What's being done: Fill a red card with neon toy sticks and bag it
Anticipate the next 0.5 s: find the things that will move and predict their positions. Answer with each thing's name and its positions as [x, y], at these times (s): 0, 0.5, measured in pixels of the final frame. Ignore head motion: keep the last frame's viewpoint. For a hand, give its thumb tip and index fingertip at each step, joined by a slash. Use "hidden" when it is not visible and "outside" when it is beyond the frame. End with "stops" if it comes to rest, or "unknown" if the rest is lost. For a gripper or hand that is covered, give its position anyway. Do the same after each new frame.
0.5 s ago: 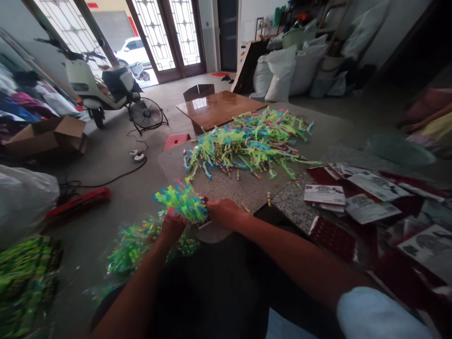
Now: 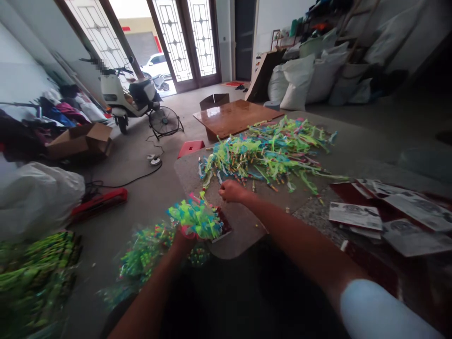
neon toy stick: [220, 182] [209, 195]
right hand: [221, 194]/[222, 199] [210, 199]/[214, 201]

